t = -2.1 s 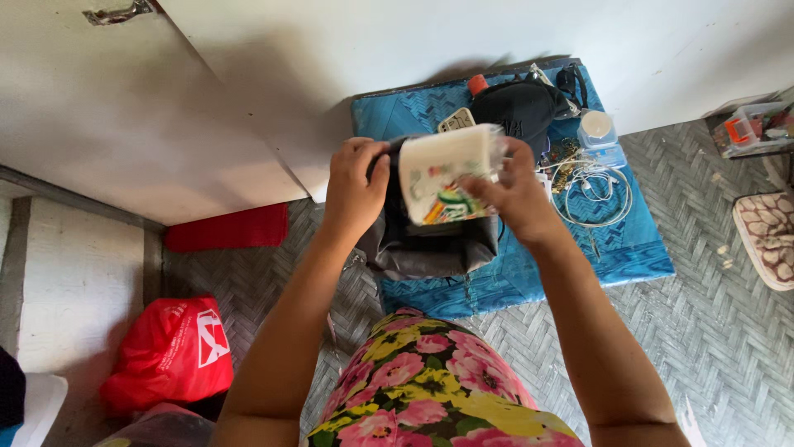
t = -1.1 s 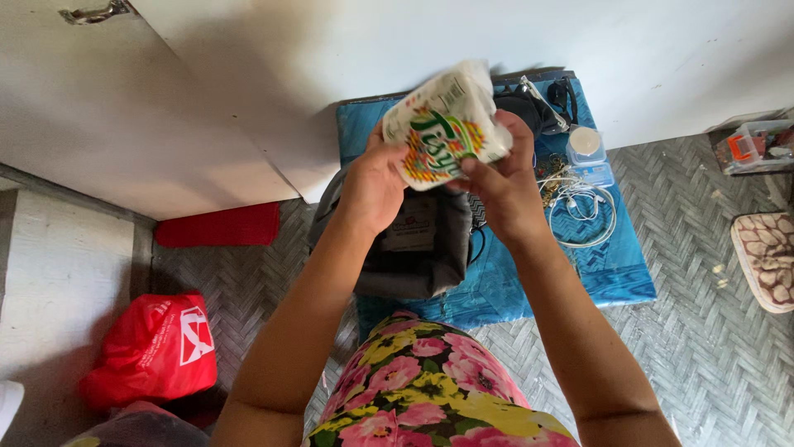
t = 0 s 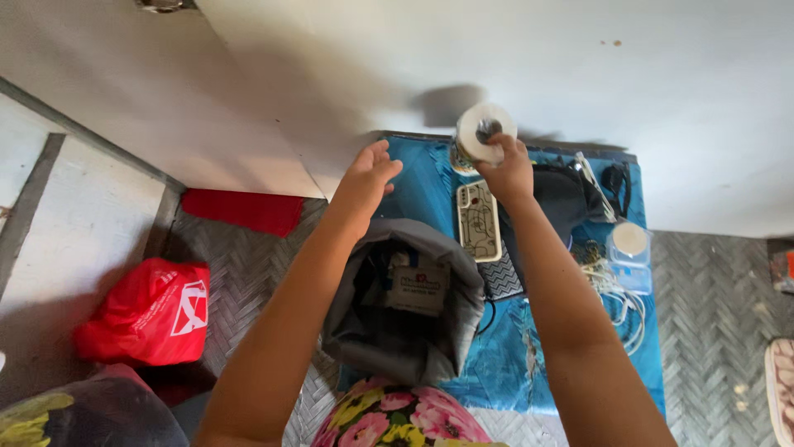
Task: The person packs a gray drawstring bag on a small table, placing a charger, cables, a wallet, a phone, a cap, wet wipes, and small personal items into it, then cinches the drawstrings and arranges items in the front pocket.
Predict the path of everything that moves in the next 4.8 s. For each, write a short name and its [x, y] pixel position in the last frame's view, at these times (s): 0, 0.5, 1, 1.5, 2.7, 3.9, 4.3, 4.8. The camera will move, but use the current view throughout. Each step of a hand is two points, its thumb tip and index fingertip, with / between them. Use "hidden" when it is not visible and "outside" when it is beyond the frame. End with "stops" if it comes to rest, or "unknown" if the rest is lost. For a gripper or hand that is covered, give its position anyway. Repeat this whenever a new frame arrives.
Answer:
wrapped toilet paper roll: [481, 137] [481, 152] [474, 154] stops
pack of wet wipes: [417, 284] [417, 284] [417, 284] [417, 284] hidden [410, 255] [414, 242] [399, 210]
gray drawstring bag: [404, 302] [404, 302] [404, 302] [405, 296] [420, 273] [381, 340] [360, 358] [360, 358]
left hand: [396, 160]/[385, 142] [375, 173]/[372, 153] [374, 196]/[378, 188] [371, 255]/[377, 245] [369, 269]/[374, 215] [334, 231]/[372, 207] [412, 266]/[390, 201] [384, 228]/[383, 185]
right hand: [477, 162]/[491, 140] [475, 177]/[489, 154] [472, 169]/[487, 142] [402, 255]/[395, 246] [394, 253]/[398, 244] [489, 213]/[488, 222] [480, 178]/[483, 184] [484, 239]/[495, 208]

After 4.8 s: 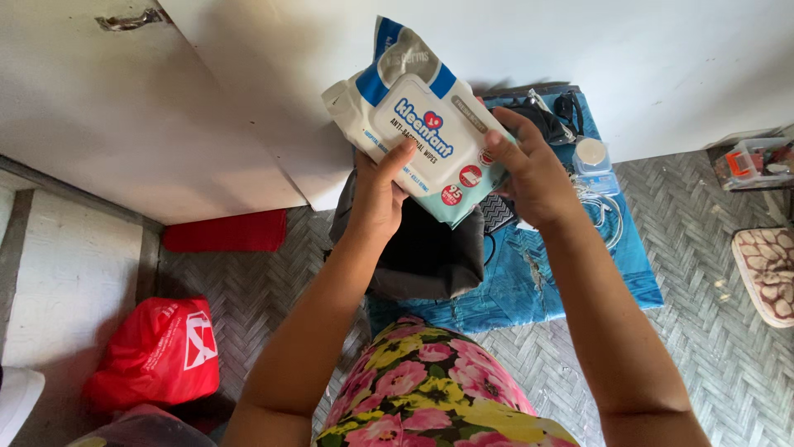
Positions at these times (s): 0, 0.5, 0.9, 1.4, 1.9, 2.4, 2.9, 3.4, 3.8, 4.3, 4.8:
pack of wet wipes: [419, 124] [424, 130] [442, 110] [437, 82] [388, 123] [389, 133] [401, 138] stops
gray drawstring bag: [419, 255] [419, 255] [419, 255] [418, 229] [402, 216] [404, 214] [406, 234] [418, 248] [426, 239] [433, 231] [436, 226]
left hand: [408, 148]/[392, 123] [412, 148]/[397, 124] [408, 133]/[400, 119] [376, 200]/[385, 189] [364, 214]/[373, 179] [360, 211]/[371, 176] [358, 204]/[343, 177] [355, 214]/[370, 217] [377, 205]/[373, 195] [356, 169]/[347, 160] [347, 170]/[359, 169]
right hand: [494, 134]/[493, 117] [499, 136]/[487, 131] [483, 139]/[469, 118] [457, 119]/[466, 107] [416, 147]/[413, 146] [426, 162]/[425, 165] [460, 169]/[450, 173] [479, 212]/[464, 212] [480, 209]/[481, 200] [522, 171]/[522, 156] [522, 211]/[513, 199]

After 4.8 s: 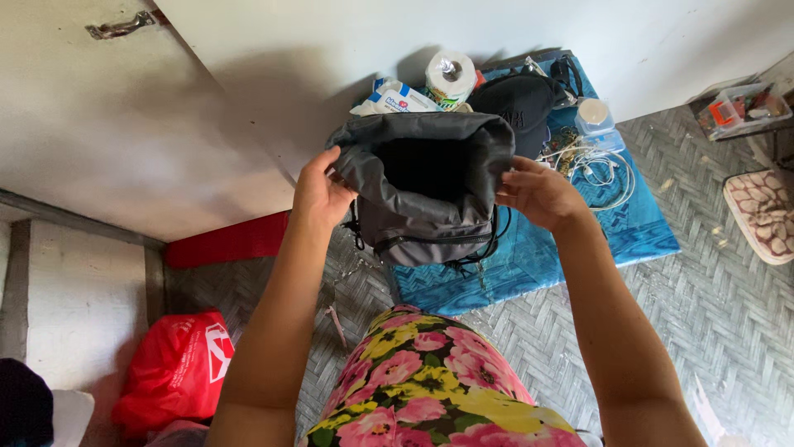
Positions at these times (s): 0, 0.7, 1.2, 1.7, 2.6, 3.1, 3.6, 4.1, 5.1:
gray drawstring bag: [424, 189] [435, 179] [439, 179] [435, 178] [410, 181] stops
left hand: [332, 150]/[344, 149] [354, 170]/[344, 153] [350, 138]/[353, 139] [346, 122]/[362, 136] [316, 126]/[290, 144] [320, 164]/[311, 143] [274, 155]/[259, 140] [274, 142]/[275, 154] [184, 126]/[185, 151]
right hand: [508, 173]/[498, 163] [515, 165]/[530, 156] [554, 133]/[546, 138] [505, 126]/[485, 135] [497, 106]/[510, 128] [470, 158]/[474, 115] [518, 107]/[516, 94] [522, 98]/[513, 98] [603, 86]/[600, 82]

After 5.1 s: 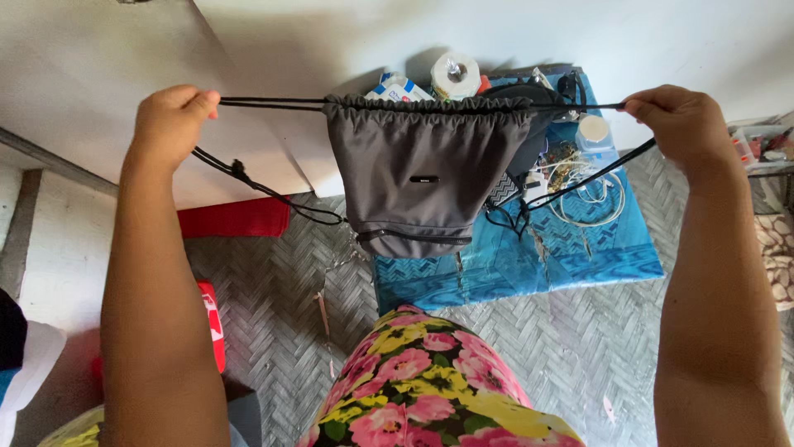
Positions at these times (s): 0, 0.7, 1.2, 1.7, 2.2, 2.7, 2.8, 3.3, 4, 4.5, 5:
left hand: [213, 97]/[211, 122] [351, 121]/[339, 99] [308, 100]/[307, 99] [254, 95]/[259, 96] [284, 82]/[273, 82] [234, 148]/[225, 143] [237, 128]/[225, 127] [273, 0]/outside [389, 65]/[395, 58] [339, 174]/[340, 166] [361, 238]/[358, 229]
right hand: [629, 104]/[626, 100] [524, 124]/[529, 101] [565, 104]/[568, 104] [630, 109]/[636, 114] [568, 115]/[579, 107] [603, 178]/[607, 184] [598, 159]/[602, 163] [600, 3]/[594, 7] [490, 88]/[494, 73] [448, 189]/[457, 176] [421, 244]/[418, 221]

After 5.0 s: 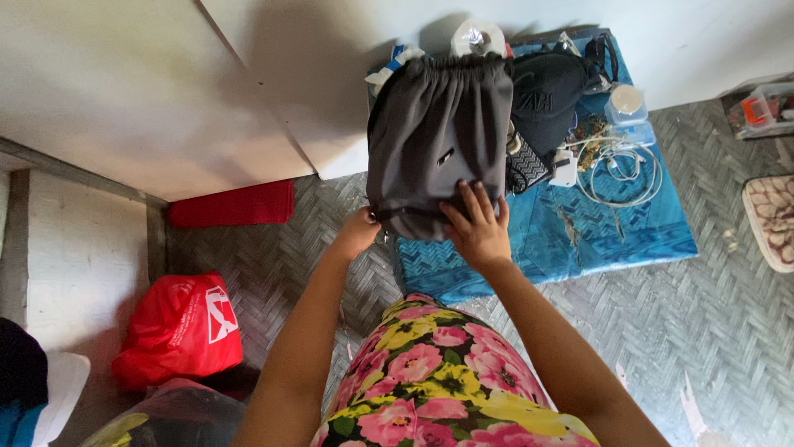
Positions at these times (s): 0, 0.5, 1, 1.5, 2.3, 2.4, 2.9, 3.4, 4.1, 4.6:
gray drawstring bag: [439, 145] [437, 125] [444, 117] [442, 116] [437, 121] [438, 122] [434, 126] [429, 137] stops
left hand: [378, 223]/[375, 214] [372, 209]/[374, 226] [392, 183]/[387, 199] [389, 199]/[383, 193] [382, 210]/[378, 193] [401, 217]/[404, 189] [441, 242]/[445, 236] [433, 274]/[439, 265] [417, 237]/[421, 221] [417, 224]/[422, 213]
right hand: [447, 227]/[444, 204] [450, 204]/[444, 178] [422, 210]/[426, 183] [393, 187]/[395, 182] [496, 182]/[500, 187] [494, 187]/[497, 191] [492, 203]/[496, 211] [489, 210]/[502, 204] [473, 237]/[477, 221] [475, 236]/[476, 221]

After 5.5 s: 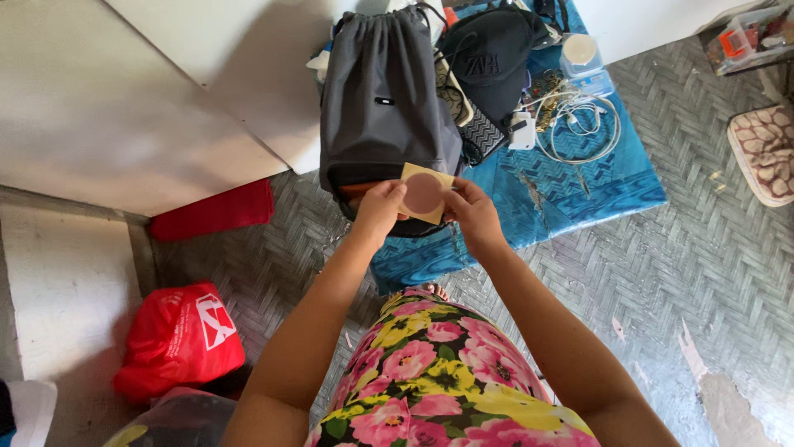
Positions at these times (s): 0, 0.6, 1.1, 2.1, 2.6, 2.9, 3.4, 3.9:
gray drawstring bag: [387, 114] [387, 118] [387, 113] [390, 111] [392, 108] [395, 110] [403, 113] [406, 111]
yellow compact with pink circle: [424, 194] [544, 178] [602, 182] [598, 171] [608, 167] stops
small translucent makeup case: hidden hidden hidden hidden hidden hidden [420, 201] [430, 188]
left hand: [402, 183]/[410, 185] [416, 188]/[421, 186] [400, 194]/[405, 191] [395, 189]/[397, 184] [389, 201]/[390, 192] [391, 213]/[389, 200] [400, 219]/[397, 208] [405, 202]/[399, 188]
right hand: [446, 190]/[443, 180] [554, 188]/[565, 180] [608, 188]/[619, 187] [607, 182]/[624, 180] [471, 177]/[470, 171] [433, 206]/[426, 202] [437, 207]/[426, 193] [444, 188]/[450, 181]

